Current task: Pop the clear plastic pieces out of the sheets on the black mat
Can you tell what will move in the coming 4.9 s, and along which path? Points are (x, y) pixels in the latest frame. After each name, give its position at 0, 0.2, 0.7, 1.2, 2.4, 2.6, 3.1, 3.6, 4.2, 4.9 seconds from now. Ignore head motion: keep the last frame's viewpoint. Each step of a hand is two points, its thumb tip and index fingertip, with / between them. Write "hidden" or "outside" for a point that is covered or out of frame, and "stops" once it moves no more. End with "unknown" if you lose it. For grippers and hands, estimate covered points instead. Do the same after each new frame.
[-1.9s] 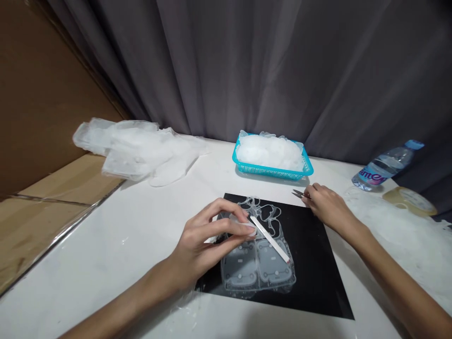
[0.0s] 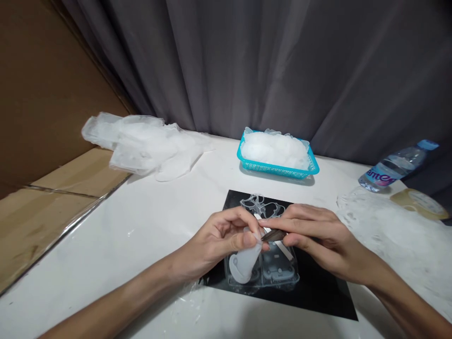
pink-handled thread snips: (278, 234) (277, 237) (277, 238) (277, 237) (275, 227) (275, 228) (273, 228) (280, 213) (302, 191) (312, 196)
translucent rounded plastic piece: (244, 260) (244, 260) (244, 260) (245, 259) (232, 230) (233, 230) (234, 229) (234, 230) (234, 227) (257, 230)
left hand: (258, 239)/(256, 240) (256, 240)/(256, 241) (259, 242)/(256, 244) (259, 241)/(257, 242) (237, 237)/(258, 232) (237, 239)/(260, 235) (236, 246)/(260, 236) (237, 244)/(260, 234) (251, 225)/(254, 225) (255, 209)/(252, 219)
right hand: (284, 240)/(260, 222) (285, 242)/(260, 223) (286, 244)/(260, 224) (285, 242)/(260, 223) (283, 230)/(260, 215) (281, 231)/(257, 217) (278, 231)/(255, 221) (285, 211)/(263, 208) (299, 190)/(298, 192) (284, 200)/(278, 192)

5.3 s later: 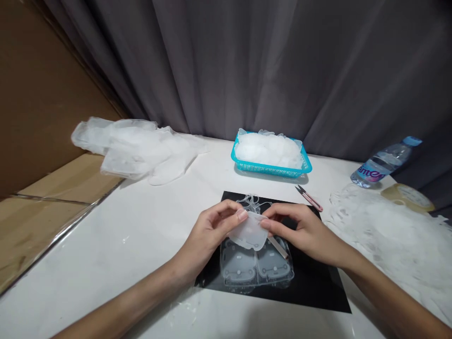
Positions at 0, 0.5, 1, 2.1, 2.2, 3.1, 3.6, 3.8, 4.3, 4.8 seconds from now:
translucent rounded plastic piece: (249, 231) (249, 226) (249, 228) (258, 226) (259, 229) (255, 223) (236, 193) (220, 135) hidden hidden
clear molded plastic sheet: (256, 255) (256, 255) (256, 255) (256, 255) (256, 255) (256, 255) (256, 255) (256, 255) (256, 255) (257, 246)
left hand: (249, 212)/(244, 221) (246, 213)/(236, 219) (249, 215)/(240, 215) (252, 215)/(263, 207) (259, 222)/(265, 210) (252, 215)/(252, 212) (229, 186)/(233, 181) (226, 134)/(220, 122) (257, 169)/(257, 159) (253, 251)/(236, 235)
right hand: (261, 223)/(262, 231) (260, 228)/(267, 234) (286, 189)/(285, 200) (272, 203)/(267, 196) (272, 203)/(268, 196) (273, 203)/(267, 197) (257, 216)/(259, 203) (257, 212)/(257, 204) (249, 235)/(252, 216) (262, 232)/(261, 224)

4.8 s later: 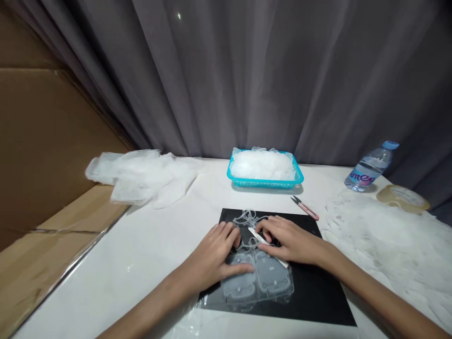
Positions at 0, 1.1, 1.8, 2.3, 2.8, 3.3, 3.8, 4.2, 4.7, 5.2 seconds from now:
white craft knife: (268, 247) (289, 208) (304, 238) (296, 245) (289, 246) (297, 259) (298, 251) (293, 253) (298, 263) (293, 271)
translucent rounded plastic piece: (273, 274) (265, 246) (265, 238) (263, 235) stops
clear molded plastic sheet: (255, 261) (251, 231) stops
left hand: (253, 267)/(237, 252) (265, 267)/(269, 239) (264, 258)/(268, 253) (267, 279)/(274, 255) (270, 285)/(275, 257) (272, 288)/(273, 258) stops
right hand: (261, 247)/(260, 238) (294, 203)/(280, 202) (302, 230)/(279, 243) (277, 249)/(277, 251) (275, 256)/(275, 256) (280, 257)/(278, 261) (279, 259)/(273, 255) (277, 259)/(273, 257) (280, 257)/(281, 262) (276, 256)/(267, 249)

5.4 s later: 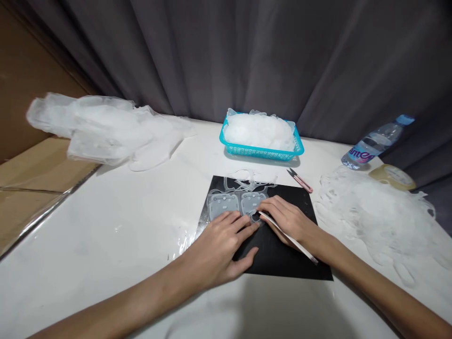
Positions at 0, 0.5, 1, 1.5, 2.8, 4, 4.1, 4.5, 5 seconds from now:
white craft knife: (288, 237) (288, 231) (283, 247) (283, 251) (332, 211) (290, 237) (296, 233) (294, 244) (298, 252)
translucent rounded plastic piece: (252, 203) (249, 204) (246, 206) (242, 207) (244, 205) (237, 214) (212, 189) (242, 217) (248, 227)
clear molded plastic sheet: (240, 200) (238, 196) (238, 199) (240, 197) (253, 219) (253, 213) (251, 211) (253, 202) (253, 202)
left hand: (258, 248)/(262, 226) (248, 232)/(255, 230) (249, 217)/(252, 231) (247, 216)/(249, 230) (256, 209)/(253, 206) (245, 203)/(237, 208) (231, 189)/(226, 194) (251, 209)/(246, 211) (251, 216)/(246, 219)
right hand: (264, 218)/(256, 212) (261, 222)/(254, 216) (262, 226)/(251, 213) (259, 232)/(248, 219) (295, 185)/(278, 193) (258, 218)/(262, 226) (262, 215)/(266, 223) (263, 224)/(261, 215) (265, 225)/(264, 229)

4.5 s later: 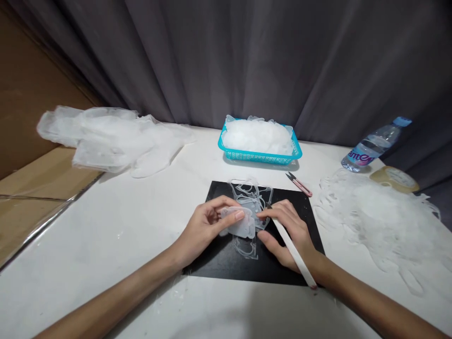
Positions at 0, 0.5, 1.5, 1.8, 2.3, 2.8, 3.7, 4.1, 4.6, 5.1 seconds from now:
white craft knife: (292, 250) (297, 258) (296, 251) (296, 251) (298, 252) (307, 247) (298, 250) stops
translucent rounded plastic piece: (239, 222) (244, 233) (245, 236) (245, 236) (244, 240) (245, 235) (244, 222) (249, 220) (248, 221) (246, 224)
left hand: (248, 215)/(244, 216) (248, 222)/(244, 224) (231, 197)/(250, 219) (232, 198)/(250, 219) (243, 214)/(257, 231) (233, 221)/(254, 218) (208, 226)/(233, 212) (202, 226)/(227, 207) (204, 231)/(226, 233) (232, 226)/(242, 199)
right hand: (261, 230)/(258, 220) (263, 231)/(262, 235) (264, 222)/(264, 232) (264, 221)/(264, 231) (263, 224)/(262, 234) (279, 214)/(262, 227) (264, 219)/(265, 228) (264, 219)/(265, 229) (264, 219)/(264, 230) (262, 224)/(261, 233)

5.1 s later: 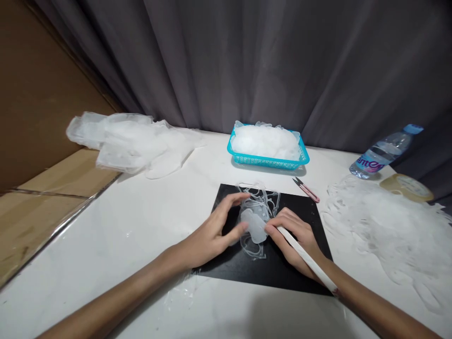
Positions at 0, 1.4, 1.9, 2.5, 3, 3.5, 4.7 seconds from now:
white craft knife: (305, 255) (312, 239) (285, 148) (281, 235) (274, 215) (298, 209) (288, 248)
translucent rounded plastic piece: (254, 226) (264, 212) (274, 127) hidden hidden hidden hidden
clear molded plastic sheet: (257, 207) (257, 207) (254, 217) (251, 224) (253, 217) (261, 220) (255, 215)
left hand: (240, 227)/(251, 201) (224, 195)/(235, 194) (244, 232)/(253, 216) (247, 234)/(245, 221) (250, 235)/(247, 210) (241, 227)/(242, 233) (249, 262)/(255, 252)
right hand: (270, 226)/(269, 236) (278, 207)/(280, 221) (275, 123)/(277, 133) (258, 208)/(258, 202) (266, 198)/(259, 198) (279, 190)/(278, 191) (260, 246)/(259, 246)

